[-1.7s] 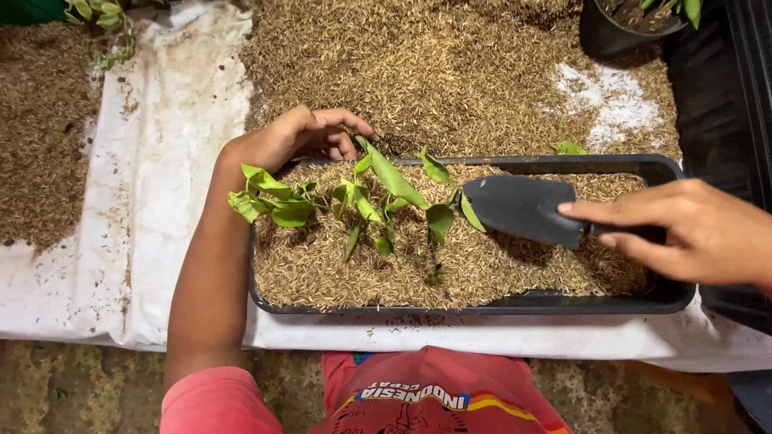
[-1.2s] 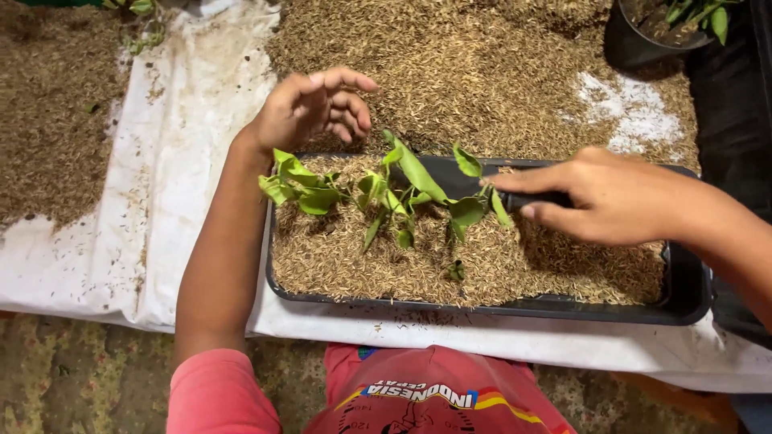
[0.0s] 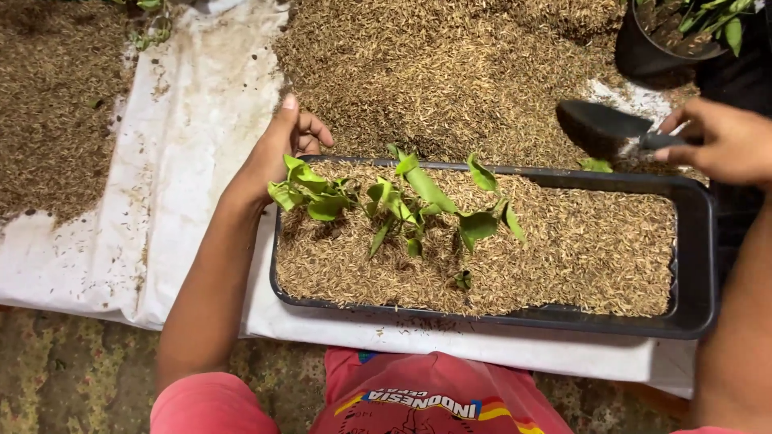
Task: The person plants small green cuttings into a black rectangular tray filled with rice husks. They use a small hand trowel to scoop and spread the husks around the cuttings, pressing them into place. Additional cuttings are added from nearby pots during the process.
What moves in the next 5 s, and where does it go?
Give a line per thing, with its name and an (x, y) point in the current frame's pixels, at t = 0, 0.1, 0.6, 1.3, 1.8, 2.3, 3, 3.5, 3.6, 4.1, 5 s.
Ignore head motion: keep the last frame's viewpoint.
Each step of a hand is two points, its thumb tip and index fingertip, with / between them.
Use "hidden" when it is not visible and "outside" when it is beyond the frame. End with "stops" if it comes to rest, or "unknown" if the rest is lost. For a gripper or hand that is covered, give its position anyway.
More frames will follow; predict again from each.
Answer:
black hand trowel: (621, 133) (619, 142) (625, 149) stops
black rectangular planter tray of rice husks: (489, 245) (489, 245) (493, 245) (442, 241) stops
left hand: (288, 97)/(331, 145) (292, 97)/(334, 147) (284, 96)/(325, 146) (236, 92)/(282, 144) (297, 87)/(316, 124) (328, 86)/(361, 139) (325, 89)/(359, 145) stops
right hand: (655, 158)/(661, 136) (649, 168)/(648, 147) (730, 161)/(678, 153) (626, 170)/(623, 155) (590, 219)/(558, 210) (498, 253)/(481, 249) (491, 256)/(480, 252) (488, 252)/(487, 247) (485, 255)/(478, 252) (484, 248)/(482, 246) (479, 246)/(491, 258)

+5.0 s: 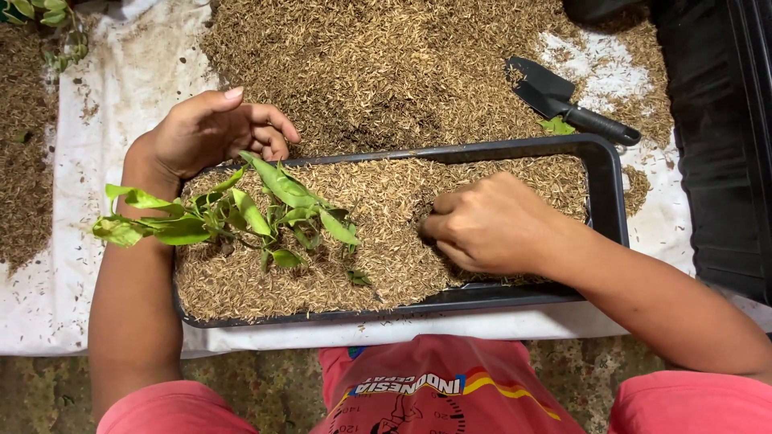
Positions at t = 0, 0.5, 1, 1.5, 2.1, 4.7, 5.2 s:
left hand: (240, 92)/(296, 142) (240, 92)/(296, 143) (240, 91)/(296, 143) (239, 90)/(295, 141) (238, 87)/(299, 141) (138, 68)/(150, 46) (46, 57)/(45, 24)
right hand: (438, 228)/(452, 238) (431, 225)/(466, 241) (437, 226)/(467, 233) (434, 231)/(467, 242) (440, 236)/(458, 244) unknown

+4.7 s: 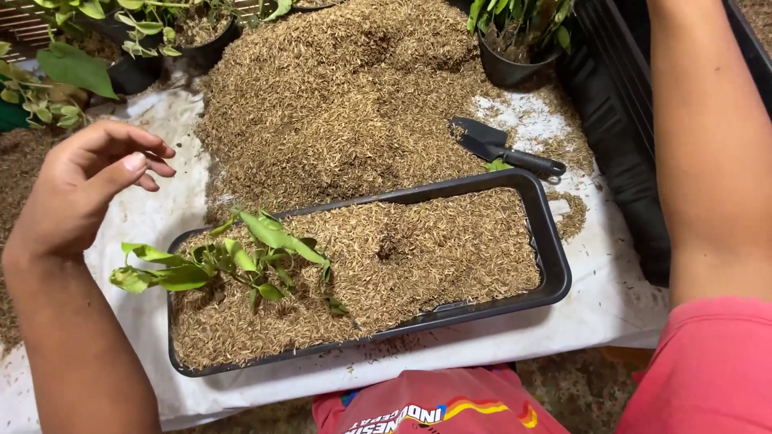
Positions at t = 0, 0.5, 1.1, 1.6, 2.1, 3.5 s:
black hand trowel: (502, 148) (502, 148) (502, 148) (502, 148) (502, 148) (555, 169)
small green cutting with root plug: hidden hidden (361, 248) (372, 259) (373, 249) (368, 232)
left hand: (146, 160)/(155, 143) (92, 160)/(94, 140) (332, 214)/(318, 231) (336, 214)/(342, 227) (314, 219)/(328, 240) (333, 206)/(332, 237)

